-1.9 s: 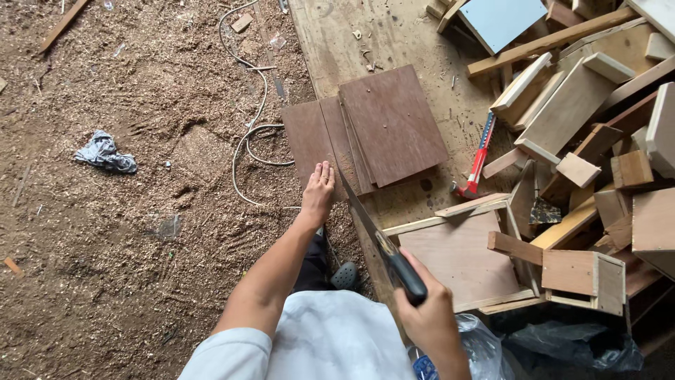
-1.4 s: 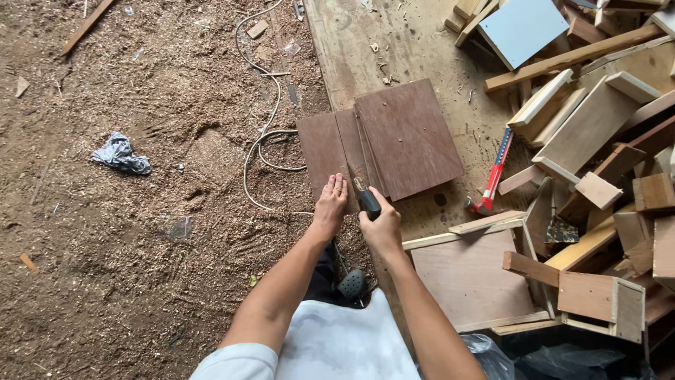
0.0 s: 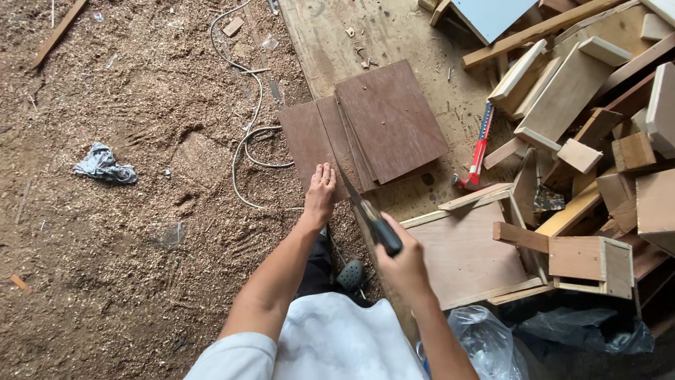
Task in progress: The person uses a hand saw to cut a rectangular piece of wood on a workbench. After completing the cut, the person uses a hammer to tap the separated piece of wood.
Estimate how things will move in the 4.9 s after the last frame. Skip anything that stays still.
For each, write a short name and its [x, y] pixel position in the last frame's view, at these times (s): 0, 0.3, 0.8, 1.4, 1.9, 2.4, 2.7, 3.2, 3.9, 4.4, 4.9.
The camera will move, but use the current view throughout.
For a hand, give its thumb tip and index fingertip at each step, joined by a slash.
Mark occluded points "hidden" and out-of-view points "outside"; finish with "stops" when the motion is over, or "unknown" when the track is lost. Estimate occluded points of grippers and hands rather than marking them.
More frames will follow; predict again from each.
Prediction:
hand saw with black handle: [366, 211] [355, 196] [365, 208] [389, 241] [366, 208] [357, 191] [358, 194] [367, 196] [371, 217] [382, 234] [355, 191]
right hand: [381, 242]/[384, 212] [361, 220]/[367, 192] [376, 243]/[380, 212] [415, 285]/[412, 249] [380, 238]/[383, 208] [366, 217]/[371, 190] [370, 225]/[374, 198] [383, 219]/[386, 194] [386, 251]/[390, 222] [403, 273]/[406, 235] [365, 219]/[370, 194]

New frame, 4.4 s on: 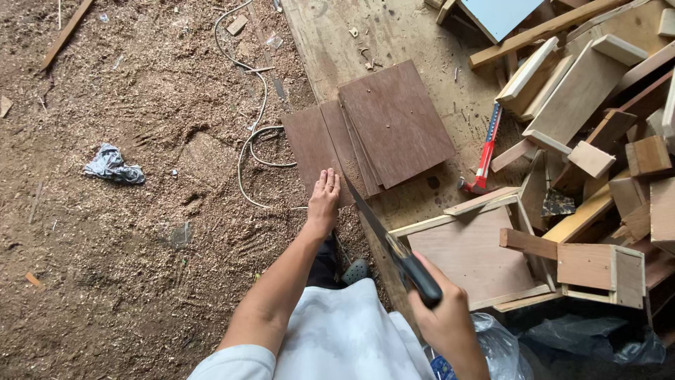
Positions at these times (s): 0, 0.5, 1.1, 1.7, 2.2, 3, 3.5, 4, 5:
hand saw with black handle: [391, 246] [363, 200] [376, 214] [359, 193] [361, 195] [357, 187] [401, 261] [367, 211] [380, 243]
right hand: [414, 287]/[416, 247] [374, 228]/[378, 202] [395, 248]/[397, 218] [369, 217]/[374, 191] [373, 223]/[377, 194] [367, 215]/[373, 189] [428, 318]/[429, 276] [373, 239]/[379, 209] [401, 290]/[403, 255]

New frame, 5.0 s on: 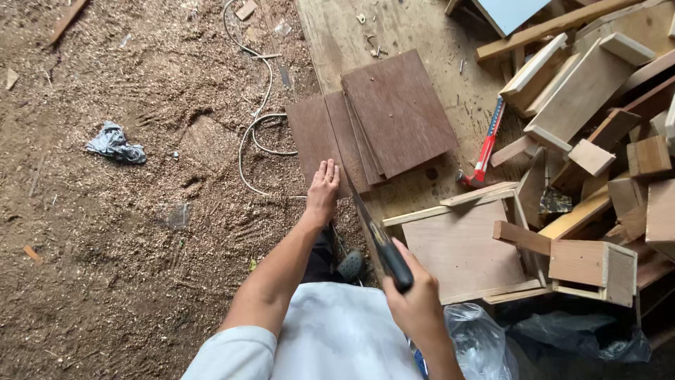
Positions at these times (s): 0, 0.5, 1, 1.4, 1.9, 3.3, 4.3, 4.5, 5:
hand saw with black handle: [376, 234] [399, 247] [345, 159] [376, 229] [353, 177] [351, 177] [348, 162] [356, 178] [353, 168]
left hand: [325, 198]/[336, 169] [333, 162]/[318, 166] [328, 159]/[314, 164] [328, 156]/[315, 163] [327, 157]/[313, 164] stops
right hand: [392, 282]/[397, 247] [420, 296]/[427, 264] [346, 175]/[350, 150] [396, 282]/[398, 246] [356, 199]/[361, 171] [358, 210]/[363, 182] [348, 172]/[358, 167] [365, 194]/[375, 185] [363, 178]/[374, 172]

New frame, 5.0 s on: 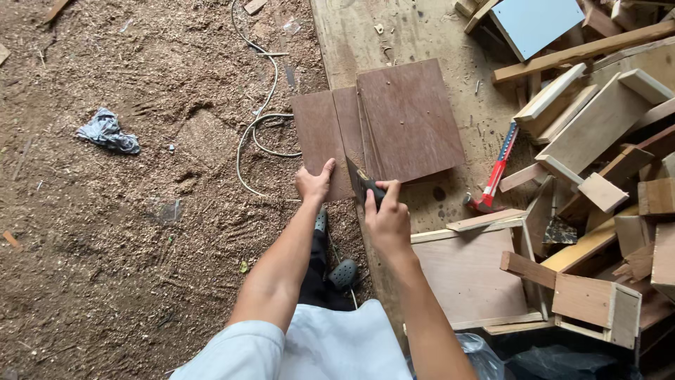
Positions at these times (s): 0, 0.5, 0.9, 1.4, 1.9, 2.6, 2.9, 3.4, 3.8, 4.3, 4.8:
hand saw with black handle: [360, 179] [392, 244] [358, 184] [390, 227] [354, 184] [351, 188] [378, 224] [353, 194] [365, 212] [377, 233] [348, 184]
right hand: [369, 191]/[381, 185] [411, 280]/[425, 267] [363, 193]/[374, 186] [414, 260]/[429, 246] [360, 192]/[371, 186] [355, 195]/[365, 189] [395, 248]/[410, 236] [360, 210]/[367, 206] [375, 238]/[385, 233] [393, 263]/[405, 247] [352, 197]/[362, 190]

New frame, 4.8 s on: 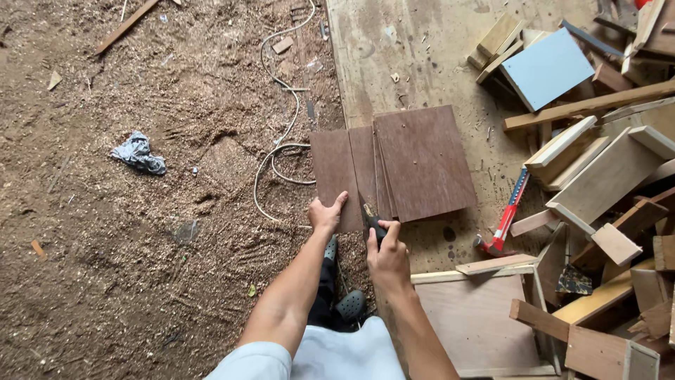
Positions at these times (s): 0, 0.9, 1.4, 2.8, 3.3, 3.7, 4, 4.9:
hand saw with black handle: [367, 214] [381, 241] [371, 220] [378, 270] [375, 253] [372, 229] [386, 285] [387, 278]
right hand: [370, 227]/[380, 222] [394, 266]/[402, 257] [375, 237]/[382, 233] [389, 325]/[396, 307] [386, 321]/[393, 298] [375, 262]/[376, 248] [399, 341]/[405, 320] [402, 333]/[406, 314]

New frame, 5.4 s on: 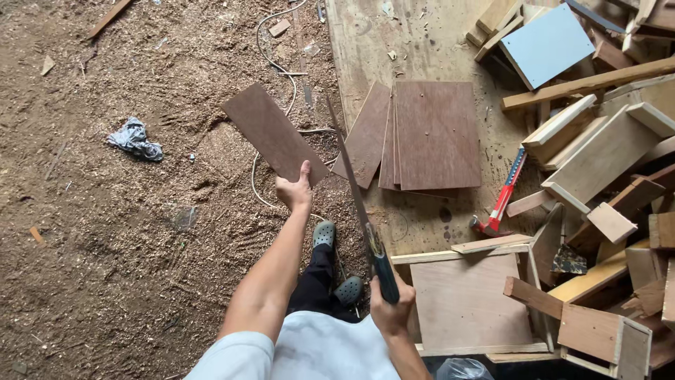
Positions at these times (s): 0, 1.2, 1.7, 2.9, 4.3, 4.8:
hand saw with black handle: [361, 209] [356, 227] [384, 203] [388, 76] outside outside
narrow brown plywood piece: [274, 135] [291, 168] [310, 144] [362, 23] [383, 13] [383, 13]
left hand: [309, 163]/[291, 172] [314, 185]/[302, 198] [297, 172]/[310, 181] [337, 42]/[337, 63] [382, 49]/[415, 73] [408, 89]/[414, 122]
right hand: [377, 276]/[379, 264] [370, 286]/[377, 264] [393, 276]/[397, 262] [354, 159]/[357, 159] [385, 39]/[419, 51] [473, 210]/[498, 212]

